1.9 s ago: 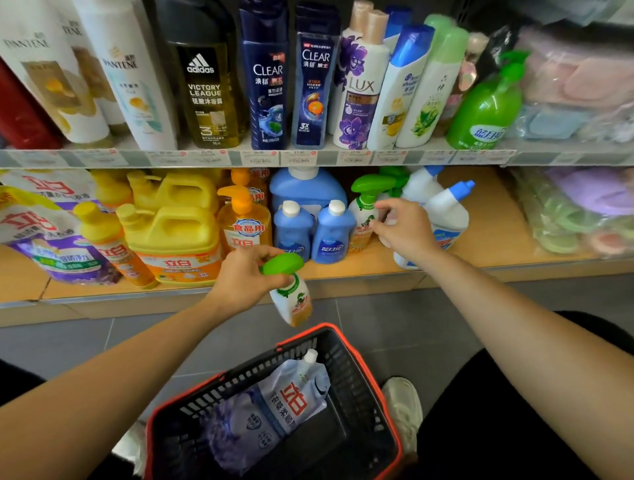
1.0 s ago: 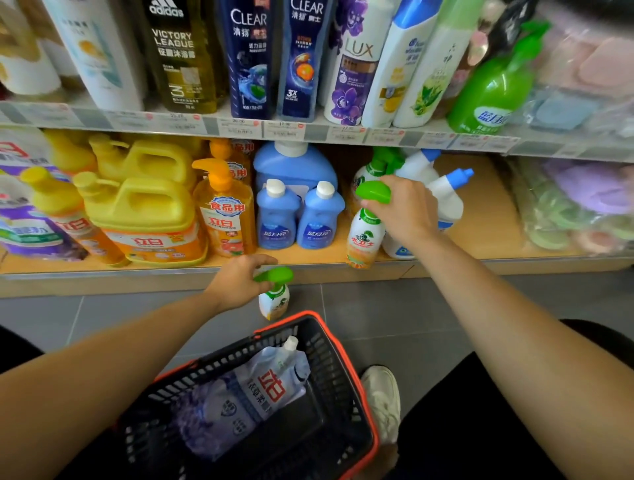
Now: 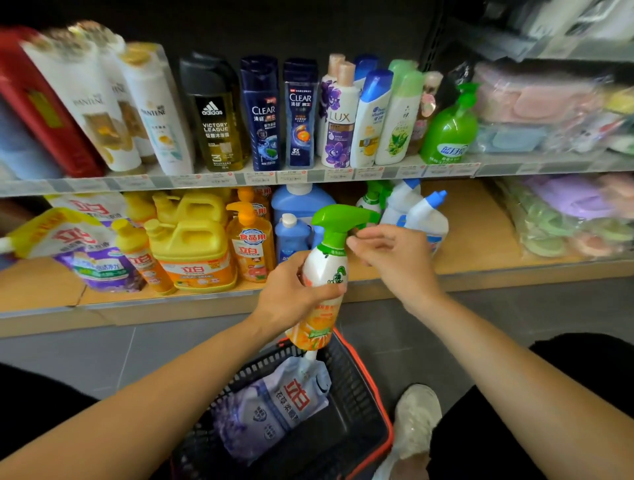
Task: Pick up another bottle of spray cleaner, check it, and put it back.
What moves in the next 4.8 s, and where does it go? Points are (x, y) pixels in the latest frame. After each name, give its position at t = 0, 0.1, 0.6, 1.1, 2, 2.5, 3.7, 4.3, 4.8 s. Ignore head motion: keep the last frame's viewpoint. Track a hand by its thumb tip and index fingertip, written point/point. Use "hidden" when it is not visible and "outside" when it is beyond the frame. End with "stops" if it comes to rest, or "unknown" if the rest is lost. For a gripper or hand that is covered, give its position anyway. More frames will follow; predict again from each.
white and orange spray bottle with green trigger: (323, 282) (320, 286) (310, 281) (327, 263) (331, 258) (323, 246) (351, 251) (334, 273) (335, 280)
left hand: (345, 286)/(326, 265) (347, 290)/(322, 270) (315, 309)/(317, 278) (344, 287)/(321, 252) (336, 262)/(342, 263) (339, 260)/(324, 242) (291, 208)/(304, 209) (291, 213)/(293, 192) (276, 216)/(284, 192)
right hand: (350, 240)/(356, 237) (326, 249)/(333, 253) (332, 231)/(323, 226) (339, 226)/(340, 231) (347, 205)/(333, 210) (335, 221)/(328, 220) (336, 256)/(336, 225) (330, 254)/(322, 237) (335, 246)/(320, 247)

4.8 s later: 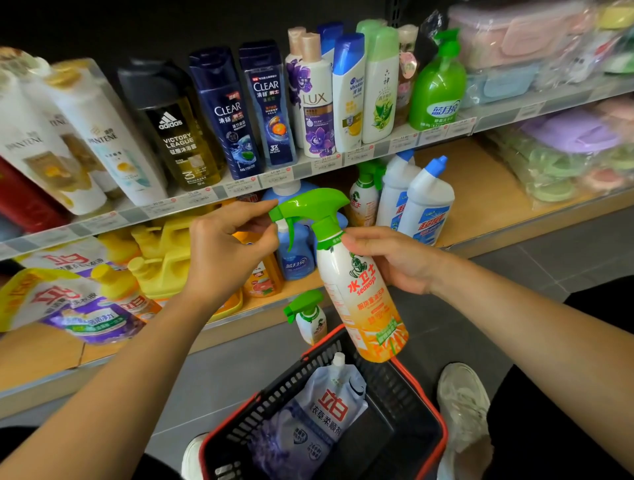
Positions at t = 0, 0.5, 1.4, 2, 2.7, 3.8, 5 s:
white and orange spray bottle with green trigger: (352, 282) (349, 270) (300, 237) (305, 226) (324, 242) (331, 280) (342, 284)
left hand: (270, 225)/(272, 197) (317, 271)/(308, 248) (298, 263)/(304, 239) (309, 272)/(307, 233) (320, 300)/(304, 234) (321, 271)/(315, 256) (306, 287)/(307, 256)
right hand: (344, 244)/(326, 248) (339, 230)/(332, 236) (322, 278)/(326, 218) (341, 247)/(330, 238) (345, 259)/(344, 216) (325, 307)/(328, 246) (335, 281)/(337, 219)

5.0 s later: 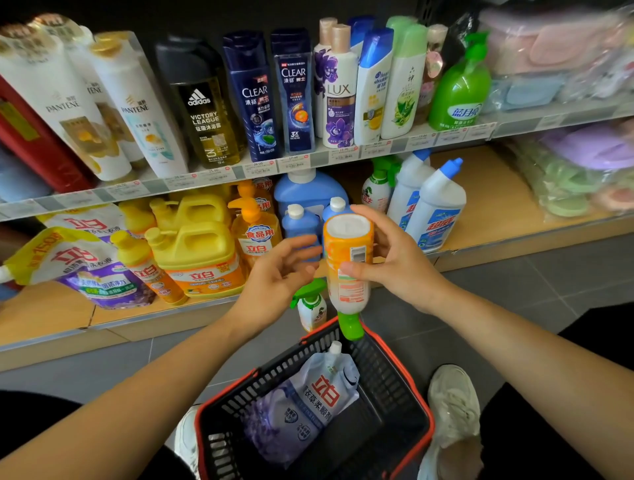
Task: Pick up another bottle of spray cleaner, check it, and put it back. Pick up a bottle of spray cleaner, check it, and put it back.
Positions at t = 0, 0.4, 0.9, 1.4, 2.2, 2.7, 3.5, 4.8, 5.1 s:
white and orange spray bottle with green trigger: (348, 269) (364, 250) (355, 239) (342, 264) (342, 298) stops
white and orange spray bottle with green trigger: (376, 191) (376, 191) (376, 191) (376, 191) (376, 191) (371, 189) (424, 205) (330, 236) (329, 229)
left hand: (312, 270)/(316, 241) (338, 330)/(335, 286) (320, 259)/(322, 262) (330, 246)/(326, 257) (342, 291)/(335, 276) (331, 286)/(330, 275) (388, 242)/(373, 209) (343, 264)/(338, 233) (345, 254)/(332, 218)
right hand: (341, 266)/(349, 207) (379, 221)/(396, 202) (398, 236)/(399, 238) (382, 256)/(384, 254) (373, 188)/(389, 181) (384, 176)/(387, 188) (408, 159)/(396, 157) (372, 200)/(375, 182) (360, 211)/(371, 173)

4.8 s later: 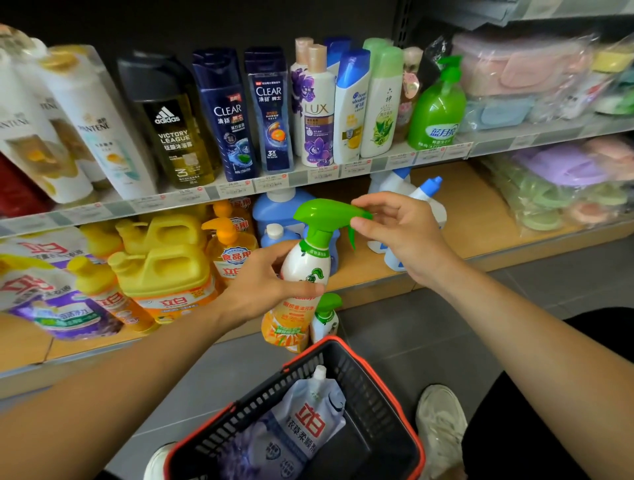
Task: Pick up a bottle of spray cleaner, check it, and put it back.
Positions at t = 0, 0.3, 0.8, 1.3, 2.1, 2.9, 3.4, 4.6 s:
white and orange spray bottle with green trigger: (303, 277) (300, 269) (307, 269) (328, 273) (335, 258) (336, 256) (332, 259) (324, 260)
left hand: (324, 290)/(318, 256) (325, 280)/(311, 241) (338, 271)/(312, 240) (351, 288)/(330, 241) (335, 283)/(341, 268) (348, 278)/(338, 262) (349, 279)/(338, 265) (296, 266)/(281, 265)
right hand: (353, 223)/(355, 204) (340, 234)/(351, 194) (335, 228)/(347, 220) (330, 226)/(334, 224) (358, 196)/(346, 195) (363, 196)/(345, 194) (360, 196)/(346, 203) (344, 272)/(355, 221)

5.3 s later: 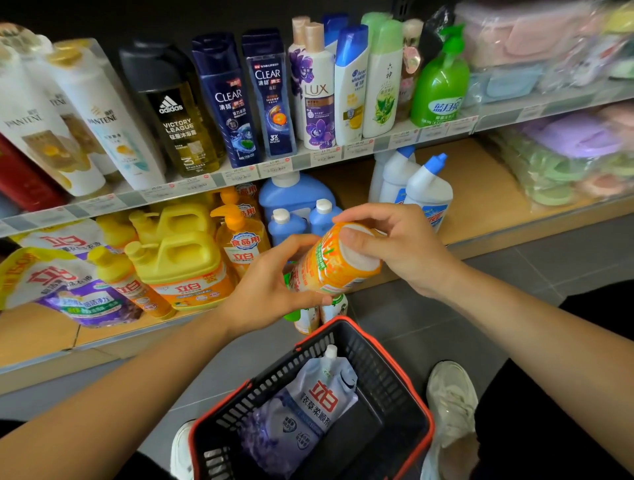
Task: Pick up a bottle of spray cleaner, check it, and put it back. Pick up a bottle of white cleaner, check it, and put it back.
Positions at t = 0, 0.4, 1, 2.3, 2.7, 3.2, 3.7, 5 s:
white and orange spray bottle with green trigger: (306, 319) (306, 319) (306, 319) (306, 319) (306, 319) (306, 319) (306, 319) (306, 306)
white and orange spray bottle with green trigger: (334, 308) (334, 308) (334, 308) (334, 308) (334, 308) (331, 298) (336, 279) (363, 229)
white and orange spray bottle with green trigger: (325, 265) (317, 247) (316, 248) (379, 240) (408, 267) (374, 220) (362, 213) (363, 180)
left hand: (330, 298)/(323, 242) (324, 278)/(312, 225) (321, 269)/(309, 225) (343, 276)/(346, 263) (322, 290)/(318, 270) (332, 291)/(328, 274) (342, 267)/(340, 256) (307, 298)/(304, 282)
right hand: (343, 233)/(336, 219) (344, 247)/(327, 217) (358, 234)/(353, 220) (415, 244)/(418, 218) (402, 243)/(400, 222) (378, 198)/(375, 179) (375, 207)/(366, 187) (372, 204)/(368, 179)

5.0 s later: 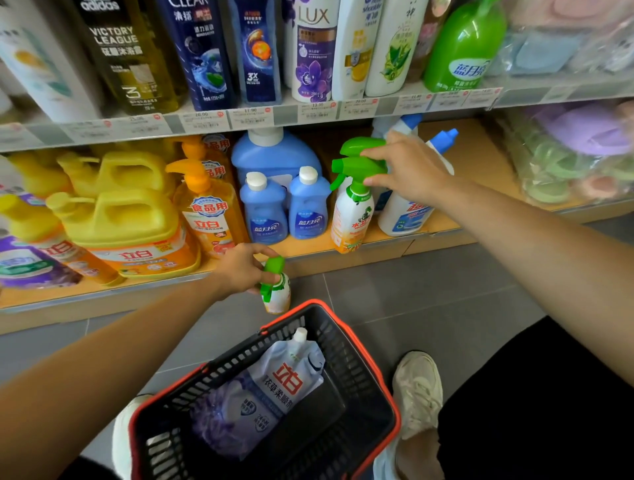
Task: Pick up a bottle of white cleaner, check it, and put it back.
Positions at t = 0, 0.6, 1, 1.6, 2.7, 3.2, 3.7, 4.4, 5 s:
white and orange spray bottle with green trigger: (275, 290) (275, 295) (273, 295) (276, 286) (344, 207) (373, 202) (369, 198) (378, 187) (391, 172)
white and orange spray bottle with green trigger: (352, 210) (345, 215) (345, 211) (363, 209) (349, 142) stops
white cleaner bottle with blue cap: (411, 203) (411, 203) (411, 203) (411, 203) (436, 177) (464, 173) (499, 170) (476, 232) (333, 313)
left hand: (278, 278)/(276, 260) (264, 289)/(286, 267) (283, 282)/(269, 260) (281, 273)/(284, 253) (347, 178)/(340, 154) (371, 178)/(367, 152) (367, 177)/(364, 147) (377, 266)/(357, 209) (297, 322)/(302, 274)
right hand: (364, 180)/(363, 149) (349, 196)/(343, 166) (379, 181)/(357, 143) (375, 176)/(374, 158) (419, 155)/(437, 150) (427, 141)/(433, 144) (449, 135)/(450, 142) (423, 118)/(418, 142) (352, 214)/(348, 203)

